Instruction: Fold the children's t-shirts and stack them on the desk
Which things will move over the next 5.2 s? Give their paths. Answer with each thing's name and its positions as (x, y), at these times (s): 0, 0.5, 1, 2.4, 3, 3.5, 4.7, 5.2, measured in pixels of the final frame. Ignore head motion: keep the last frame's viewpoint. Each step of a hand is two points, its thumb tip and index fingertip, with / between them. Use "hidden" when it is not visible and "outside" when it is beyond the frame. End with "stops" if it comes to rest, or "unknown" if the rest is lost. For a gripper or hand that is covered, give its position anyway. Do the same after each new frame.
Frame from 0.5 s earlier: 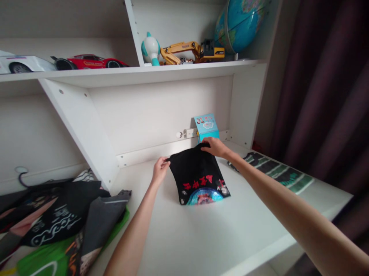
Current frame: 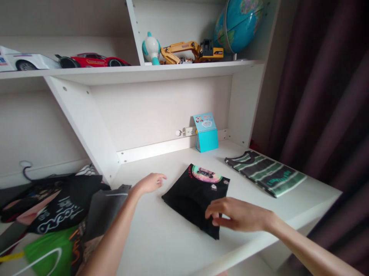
black t-shirt with colorful print: (195, 198) (199, 201) (197, 193) (263, 152) (257, 178) stops
left hand: (164, 184)/(169, 181) (199, 198)/(199, 186) (196, 187)/(199, 181) (249, 155)/(238, 140) (215, 189)/(212, 173) (180, 196)/(181, 189) (177, 200)/(180, 192) (144, 190)/(145, 181)
right hand: (215, 218)/(206, 222) (200, 177)/(197, 171) (213, 212)/(215, 212) unknown

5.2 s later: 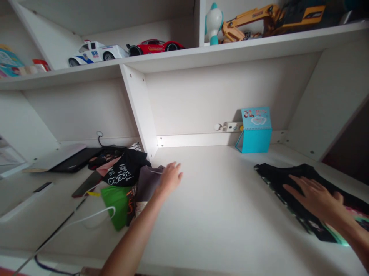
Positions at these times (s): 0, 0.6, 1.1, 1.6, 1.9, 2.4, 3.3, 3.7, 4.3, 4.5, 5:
dark grey t-shirt with CHINA print: (147, 186) (155, 122) (203, 170) (204, 161) (210, 185) (222, 207) (276, 237) (247, 211) (215, 151) (215, 182) (218, 196)
left hand: (181, 173)/(182, 166) (165, 120)/(160, 122) (196, 169)/(198, 160) (183, 151)/(182, 150) (171, 170)/(175, 169) (214, 218)/(217, 206) (186, 262)/(184, 265) (180, 148)/(178, 149) (178, 167)/(180, 167) (182, 203)/(186, 204) (181, 229)/(185, 218)
right hand: (285, 188)/(284, 176) (216, 174)/(211, 163) (224, 170)/(226, 173) (235, 155)/(235, 161) (243, 151)/(243, 148) (232, 229)/(215, 201) unknown

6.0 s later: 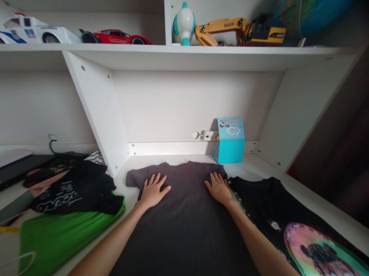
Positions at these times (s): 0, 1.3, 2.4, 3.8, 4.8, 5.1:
dark grey t-shirt with CHINA print: (184, 219) (184, 219) (184, 219) (185, 226) (200, 226) (197, 225)
left hand: (170, 187)/(166, 176) (170, 186)/(166, 177) (169, 187)/(166, 177) (137, 178)/(132, 178) (171, 166)/(172, 161) (174, 188)/(172, 179)
right hand: (206, 182)/(212, 174) (208, 182)/(212, 175) (208, 184)/(212, 176) outside outside/(185, 256) (176, 275)/(167, 254)

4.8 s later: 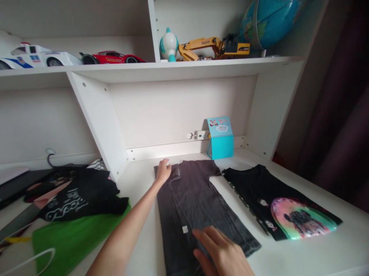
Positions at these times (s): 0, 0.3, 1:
left hand: (169, 166)/(170, 161) (174, 185)/(172, 178) (174, 186)/(175, 179)
right hand: (197, 254)/(189, 236) (182, 250)/(173, 236) (214, 167)/(217, 165)

